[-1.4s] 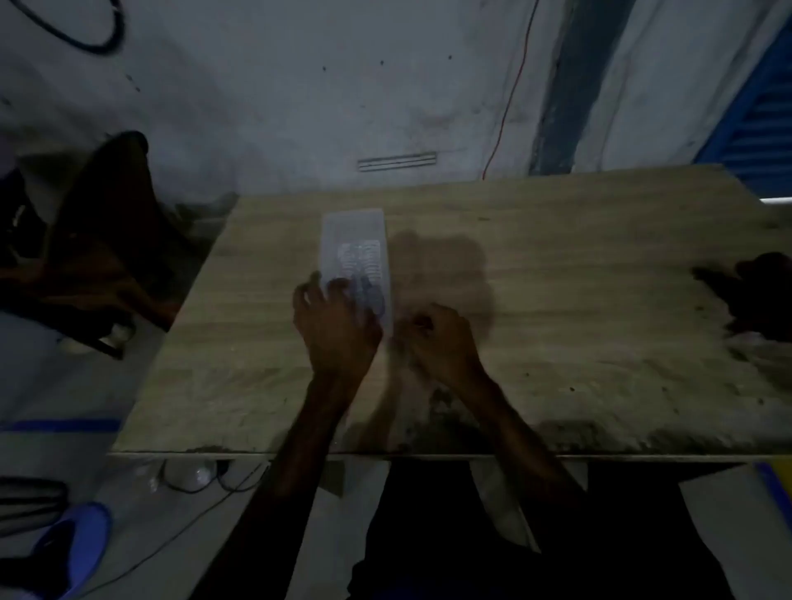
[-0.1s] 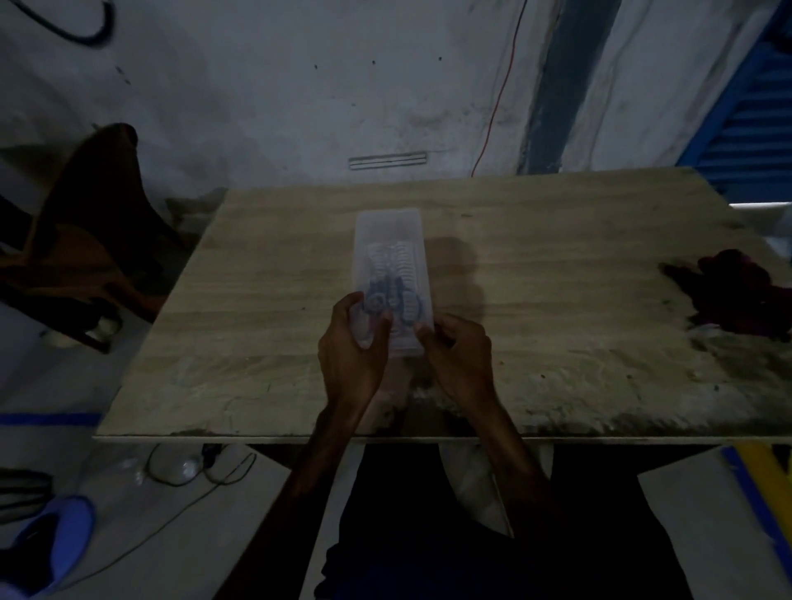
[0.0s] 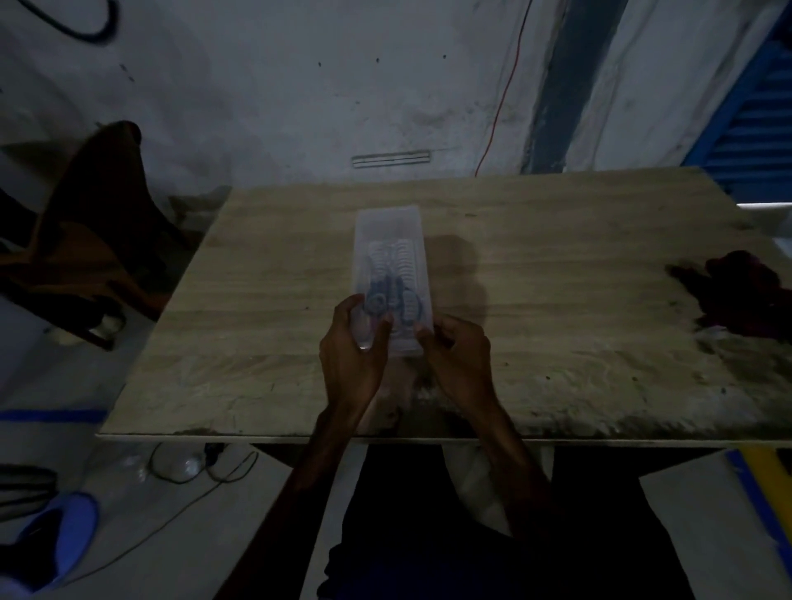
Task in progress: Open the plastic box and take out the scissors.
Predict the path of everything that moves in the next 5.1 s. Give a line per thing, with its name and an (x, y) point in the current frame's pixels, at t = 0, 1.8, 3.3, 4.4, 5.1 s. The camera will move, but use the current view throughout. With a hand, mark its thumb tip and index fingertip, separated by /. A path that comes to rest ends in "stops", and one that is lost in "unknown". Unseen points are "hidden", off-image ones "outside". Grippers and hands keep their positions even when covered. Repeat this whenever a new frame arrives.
clear plastic box with striped liner: (391, 283) (490, 279) (495, 282) (492, 280) (496, 287)
clear plastic lid: (390, 277) (488, 276) (491, 277) (490, 272) (504, 254)
large blue-handled scissors: (394, 283) (487, 275) (494, 279) (487, 279) (489, 289)
left hand: (389, 317)/(360, 298) (483, 335)/(478, 297) (487, 356)/(468, 320) (478, 357)/(464, 330) (492, 357)/(468, 313)
right hand: (419, 326)/(416, 319) (458, 351)/(467, 325) (535, 351)/(522, 329) (438, 322)/(501, 283) (479, 268)/(530, 241)

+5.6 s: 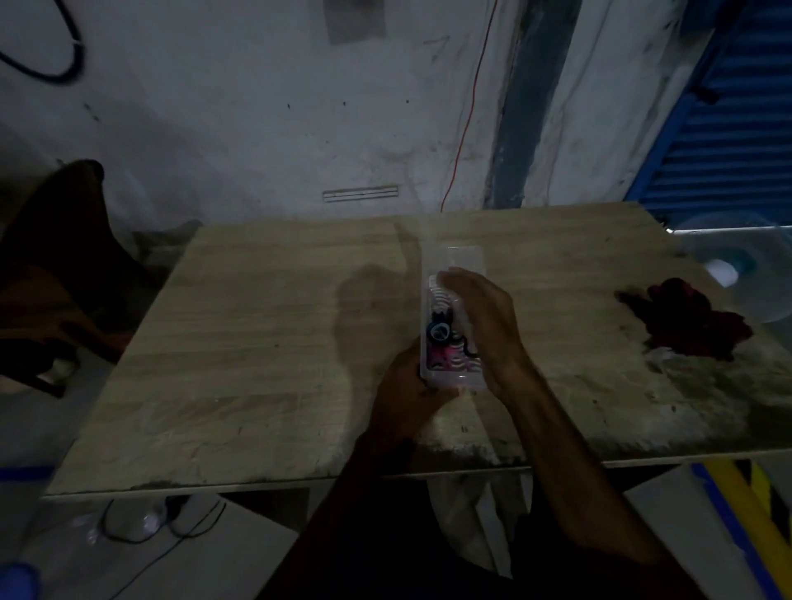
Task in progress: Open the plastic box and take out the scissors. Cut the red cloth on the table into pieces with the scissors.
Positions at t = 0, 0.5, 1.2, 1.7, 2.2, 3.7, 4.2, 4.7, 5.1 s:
clear plastic box with striped liner: (454, 318) (453, 308) (454, 317) (455, 324) (447, 330) (404, 330) stops
clear plastic lid: (450, 275) (386, 306) (379, 344) (362, 350) stops
large blue-handled scissors: (448, 315) (448, 293) (455, 312) (456, 318) (449, 327) (472, 312) (517, 332) (522, 340) (519, 348)
left hand: (460, 383)/(445, 339) (366, 347)/(368, 332) (361, 361)/(352, 348) (424, 364)/(418, 346) (414, 364)/(406, 346) (366, 352)/(358, 360) (498, 354)/(483, 345) (514, 357)/(509, 353) (527, 359)/(516, 361)
right hand: (439, 280)/(440, 282) (410, 312)/(391, 312) (486, 359)/(494, 340) (485, 372)/(490, 346) (480, 335)/(471, 327) (487, 347)/(500, 349) (519, 364)/(529, 366) (524, 374)/(517, 358) (531, 375)/(520, 363)

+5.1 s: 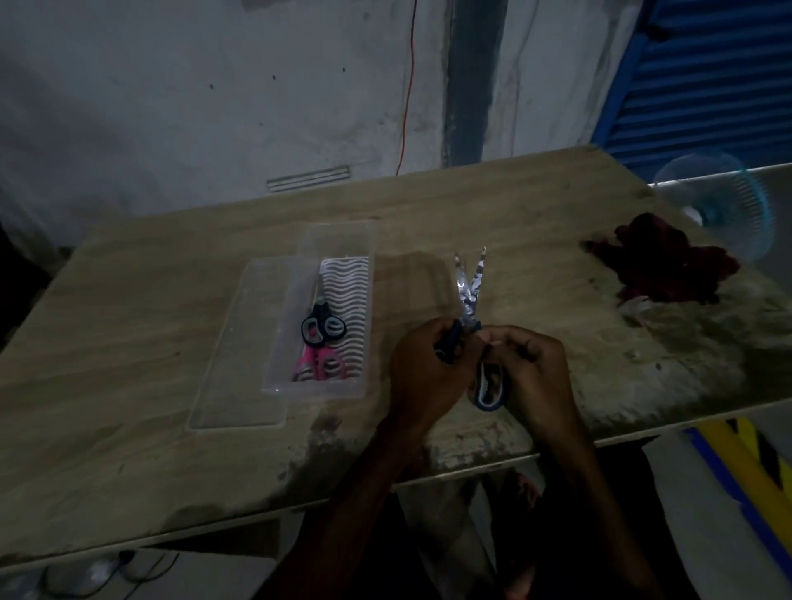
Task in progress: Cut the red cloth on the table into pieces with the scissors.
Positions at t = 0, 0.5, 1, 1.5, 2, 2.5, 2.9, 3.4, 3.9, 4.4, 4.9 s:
dark red cloth: (663, 260) (663, 260) (663, 260) (663, 260) (663, 260) (658, 256) (656, 258) (605, 279) (601, 280) (628, 259) (607, 275)
left hand: (481, 331)/(470, 335) (490, 330)/(462, 351) (472, 319)/(475, 319) (497, 329)/(463, 335) (497, 318)/(468, 327) (499, 316)/(462, 328) (501, 317)/(461, 332) (503, 320)/(467, 332) (508, 323)/(471, 325) (504, 318)/(469, 311) (502, 318)/(469, 309)
right hand: (489, 349)/(474, 337) (500, 340)/(482, 340) (510, 341)/(490, 340) (504, 342)/(490, 332) (528, 317)/(523, 312) (619, 241)/(665, 240) (642, 263)/(670, 242) (601, 266)/(632, 243) (606, 264)/(616, 255) (647, 227)/(657, 227) (566, 306)/(580, 301)

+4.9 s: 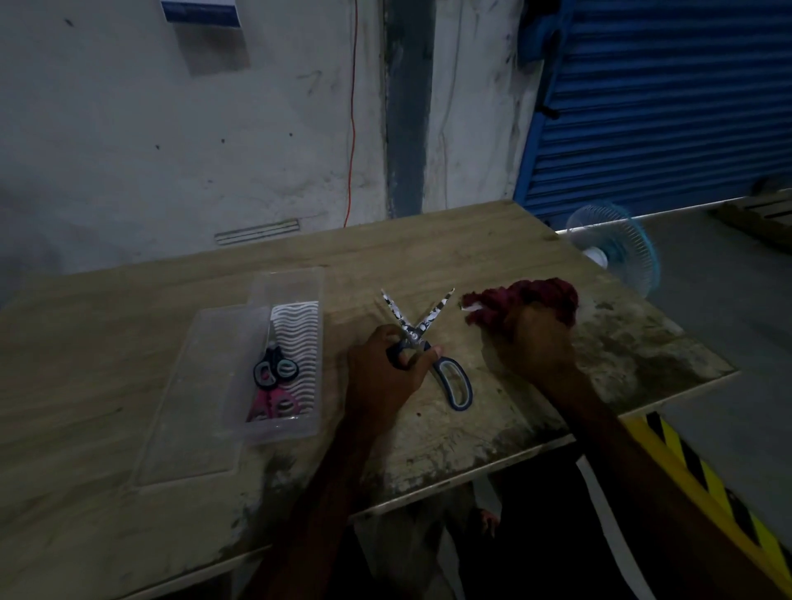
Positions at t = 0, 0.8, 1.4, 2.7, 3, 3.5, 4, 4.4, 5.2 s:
dark red cloth: (522, 304) (504, 305) (495, 308) (499, 307) (483, 317) (448, 319) (444, 321) (445, 318) (442, 312)
left hand: (439, 347)/(410, 341) (438, 346)/(411, 344) (440, 347)/(411, 343) (439, 344)/(404, 328) (439, 344)/(398, 320) (439, 345)/(389, 313) (439, 344)/(394, 316) (439, 348)/(391, 310) (441, 342)/(375, 300)
right hand: (494, 333)/(505, 328) (490, 306)/(495, 314) (477, 345)/(489, 321) (480, 307)/(486, 314) (466, 298)/(472, 315) (442, 328)/(432, 327) (443, 334)/(432, 328) (435, 335)/(428, 331) (425, 327)/(418, 333)

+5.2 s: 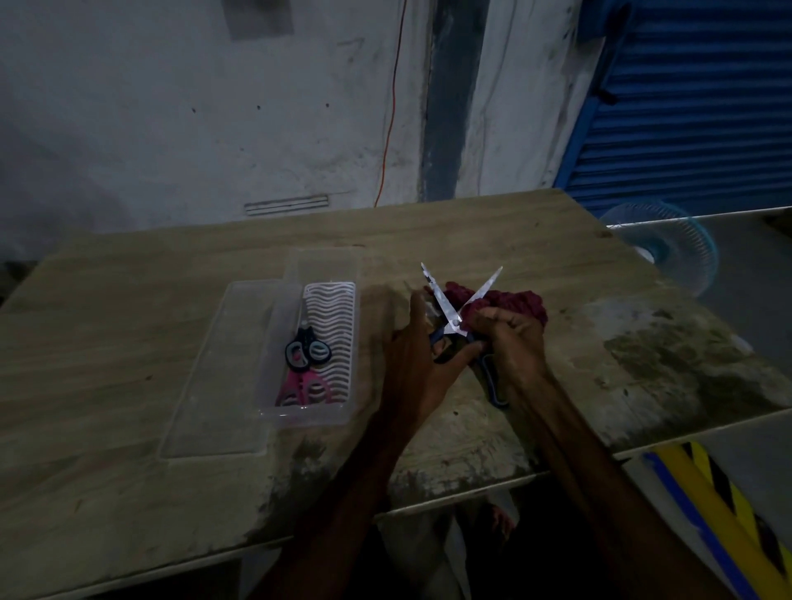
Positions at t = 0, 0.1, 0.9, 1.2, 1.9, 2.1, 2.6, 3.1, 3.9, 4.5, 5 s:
dark red cloth: (493, 307) (493, 307) (496, 303) (511, 306) (511, 307) (508, 308) (515, 302) (540, 299) (508, 306) (472, 310) (472, 313)
left hand: (487, 339)/(416, 287) (481, 343)/(414, 291) (492, 338)/(416, 290) (484, 338)/(409, 292) (485, 344)/(409, 290) (482, 345)/(402, 290) (484, 344)/(404, 289) (477, 347)/(460, 302) (482, 340)/(409, 288) (488, 348)/(407, 286) (483, 354)/(412, 290)
right hand: (468, 320)/(460, 326) (467, 318)/(458, 322) (491, 310)/(479, 304) (512, 318)/(501, 305) (516, 328)/(510, 306) (526, 319)/(520, 301) (509, 319)/(510, 317) (556, 256)/(564, 258) (512, 297)/(511, 305) (492, 322)/(477, 311) (487, 330)/(480, 315)

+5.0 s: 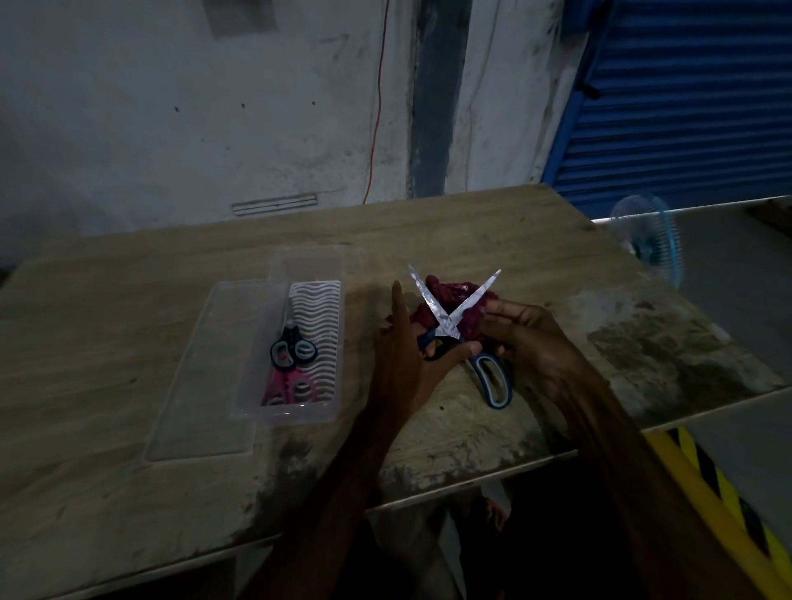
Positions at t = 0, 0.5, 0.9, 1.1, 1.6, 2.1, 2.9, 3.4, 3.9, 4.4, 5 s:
dark red cloth: (457, 308) (449, 305) (451, 303) (458, 298) (472, 292) (478, 286) (504, 302) (494, 305) (546, 269) (477, 304) (466, 302)
right hand: (471, 325)/(465, 310) (457, 325)/(449, 320) (468, 314)/(457, 313) (476, 308)/(468, 309) (489, 300)/(488, 296) (498, 286)/(492, 284) (528, 301)/(534, 275) (495, 313)/(500, 316) (533, 273)/(546, 273) (489, 299)/(481, 321) (487, 310)/(483, 317)

